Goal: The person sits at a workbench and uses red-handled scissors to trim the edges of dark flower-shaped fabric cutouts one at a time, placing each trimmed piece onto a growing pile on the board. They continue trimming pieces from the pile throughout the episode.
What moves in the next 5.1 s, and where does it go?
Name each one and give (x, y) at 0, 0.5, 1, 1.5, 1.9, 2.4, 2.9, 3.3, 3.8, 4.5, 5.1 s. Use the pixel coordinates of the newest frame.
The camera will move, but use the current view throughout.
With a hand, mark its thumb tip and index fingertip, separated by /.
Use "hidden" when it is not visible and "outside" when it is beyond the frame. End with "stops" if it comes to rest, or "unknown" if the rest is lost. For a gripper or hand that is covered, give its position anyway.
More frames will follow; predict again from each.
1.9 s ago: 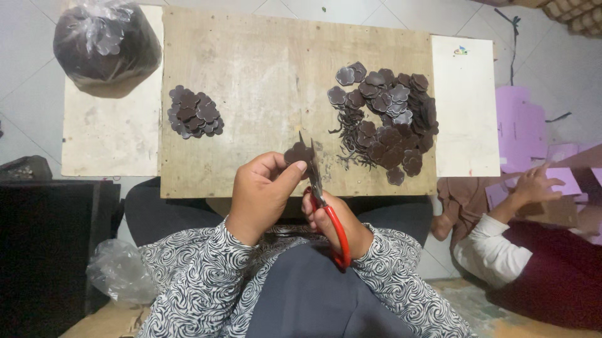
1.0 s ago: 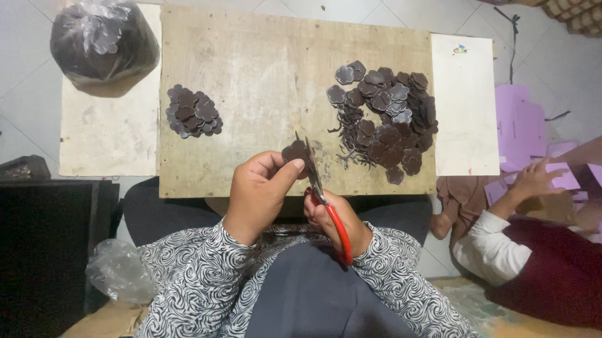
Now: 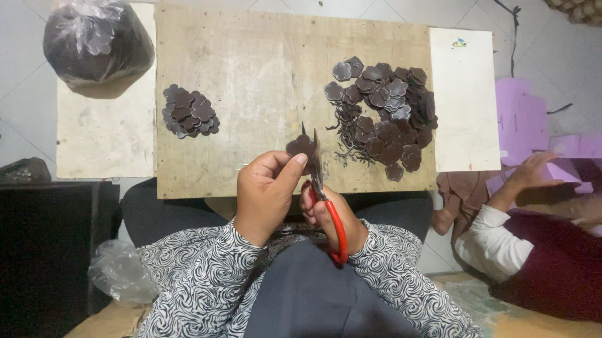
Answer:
dark flower-shaped fabric cutout: (301, 148) (296, 150) (294, 152) (297, 157) (296, 156) (299, 157) (296, 158) (297, 160) (301, 159) (300, 159) (301, 166)
left hand: (301, 158)/(302, 168) (295, 161)/(300, 166) (293, 160)/(296, 167) (295, 167)/(294, 176) (295, 165)/(298, 168) (296, 167)/(299, 172) (295, 167)/(297, 165) (297, 168)/(299, 167) (300, 169)/(302, 169) (299, 168)/(302, 162) (303, 173)/(305, 171)
right hand: (320, 206)/(307, 208) (319, 206)/(309, 210) (313, 206)/(310, 212) (314, 214)/(304, 211) (314, 210)/(306, 212) (316, 214)/(306, 213) (313, 212)/(304, 212) (314, 214)/(302, 211) (318, 218)/(298, 203) (316, 210)/(302, 209) (323, 217)/(295, 193)

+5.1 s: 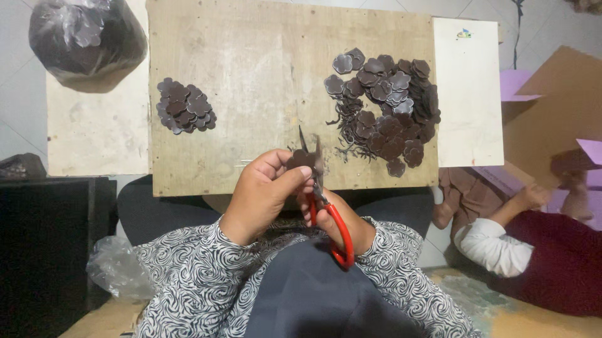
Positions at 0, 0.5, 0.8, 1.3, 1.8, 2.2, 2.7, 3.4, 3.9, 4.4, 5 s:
left hand: (303, 170)/(305, 167) (301, 167)/(304, 167) (300, 169)/(305, 166) (300, 170)/(306, 168) (301, 171)/(303, 172) (302, 170)/(304, 172) (303, 171)/(304, 171) (307, 166)/(300, 168) (304, 163)/(301, 164) (298, 160)/(298, 163) (288, 157)/(287, 157)
right hand: (324, 215)/(295, 190) (330, 220)/(297, 195) (325, 216)/(293, 198) (322, 224)/(296, 201) (324, 221)/(300, 211) (323, 217)/(300, 214) (324, 218)/(301, 216) (318, 200)/(306, 206) (318, 199)/(308, 209) stops

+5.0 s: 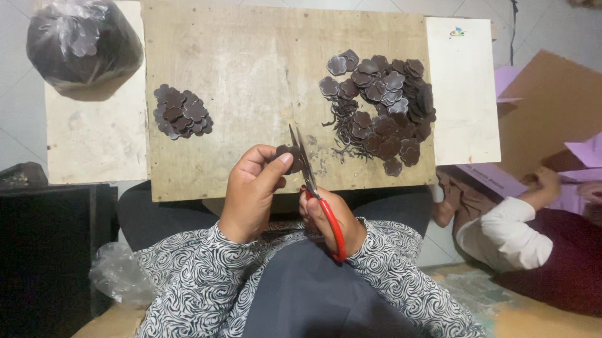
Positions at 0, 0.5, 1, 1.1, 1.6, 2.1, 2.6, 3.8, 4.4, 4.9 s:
red-handled scissors: (315, 194) (313, 195) (313, 196) (314, 195) (315, 192) (316, 191) (315, 193) (319, 163) (321, 144) (321, 149)
dark flower-shaped fabric cutout: (289, 158) (281, 156) (279, 155) (278, 153) (287, 150) (286, 150) (285, 151) (290, 119) (299, 97) (296, 102)
left hand: (285, 159)/(285, 159) (280, 156)/(280, 157) (277, 153)/(277, 155) (276, 150)/(277, 151) (290, 155)/(295, 159) (290, 156)/(295, 158) (287, 156)/(292, 159) (292, 122)/(294, 128) (300, 103)/(306, 109) (298, 108)/(304, 112)
right hand: (313, 200)/(308, 214) (307, 199)/(306, 214) (306, 200)/(305, 216) (307, 199)/(304, 215) (314, 199)/(307, 212) (314, 195)/(309, 210) (311, 197)/(308, 212) (315, 167)/(312, 184) (320, 150)/(309, 166) (321, 156)/(312, 171)

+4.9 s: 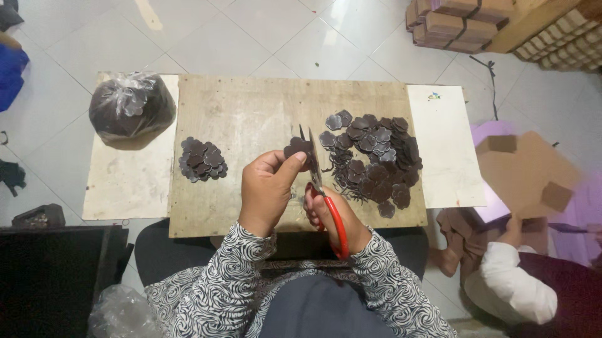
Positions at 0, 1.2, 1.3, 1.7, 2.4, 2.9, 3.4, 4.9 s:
red-handled scissors: (320, 191) (320, 203) (318, 203) (318, 202) (314, 203) (317, 201) (318, 202) (321, 199)
dark flower-shaped fabric cutout: (298, 150) (294, 160) (294, 160) (292, 162) (294, 164) (296, 163) (298, 165) (306, 169)
left hand: (300, 156)/(305, 159) (296, 167)/(296, 177) (296, 166)/(296, 175) (293, 167)/(294, 175) (295, 172)/(294, 178) (293, 169)/(291, 167) (296, 174)/(295, 172) (303, 172)/(304, 164)
right hand: (319, 196)/(313, 211) (316, 214)/(309, 218) (316, 212)/(309, 219) (317, 208)/(311, 222) (316, 213)/(305, 221) (317, 208)/(308, 219) (317, 210)/(306, 217) (325, 208)/(307, 214)

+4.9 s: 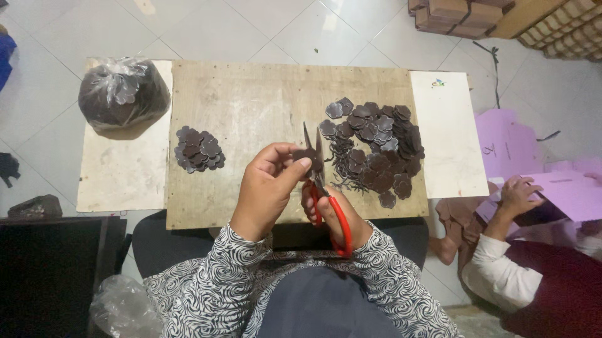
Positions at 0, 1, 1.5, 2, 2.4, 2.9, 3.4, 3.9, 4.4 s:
red-handled scissors: (322, 190) (321, 192) (322, 194) (323, 194) (334, 181) (350, 174) (364, 176) (363, 177) (359, 180)
dark flower-shaped fabric cutout: (306, 160) (307, 174) (303, 178) (302, 178) (299, 170) (218, 148) stops
left hand: (303, 162)/(304, 154) (299, 164)/(302, 166) (299, 169)/(301, 171) (299, 169)/(300, 171) (296, 168)/(301, 163) (232, 149)/(205, 135) (301, 201)/(261, 157) (332, 146)/(312, 121) (318, 133)/(313, 130)
right hand: (325, 199)/(307, 204) (326, 205)/(307, 214) (322, 212)/(314, 211) (319, 206)/(318, 214) (334, 190)/(323, 201) (350, 179)/(342, 192) (365, 178)/(353, 192) (361, 180)/(349, 192) (351, 180)/(342, 193)

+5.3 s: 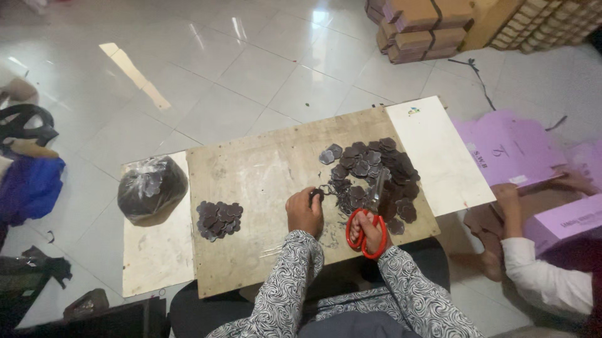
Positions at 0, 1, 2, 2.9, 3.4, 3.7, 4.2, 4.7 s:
red-handled scissors: (373, 208) (370, 210) (371, 208) (339, 220) (335, 232) (337, 229) (343, 227) (373, 201)
dark flower-shaped fabric cutout: (316, 194) (315, 196) (312, 196) (307, 182) (309, 184) (316, 185) (297, 215) (317, 211)
left hand: (317, 194)/(313, 186) (316, 197)/(311, 189) (312, 195)/(310, 188) (301, 190)/(293, 174) (303, 195)/(289, 176) (310, 196)/(295, 177) (289, 204)/(290, 206) (291, 197)/(310, 197)
right hand: (359, 211)/(358, 225) (356, 214)/(355, 228) (356, 209)/(355, 225) (316, 244)/(320, 240) (320, 254)/(314, 240) (323, 246)/(318, 238) (337, 241)/(323, 244) (329, 218)/(339, 213)

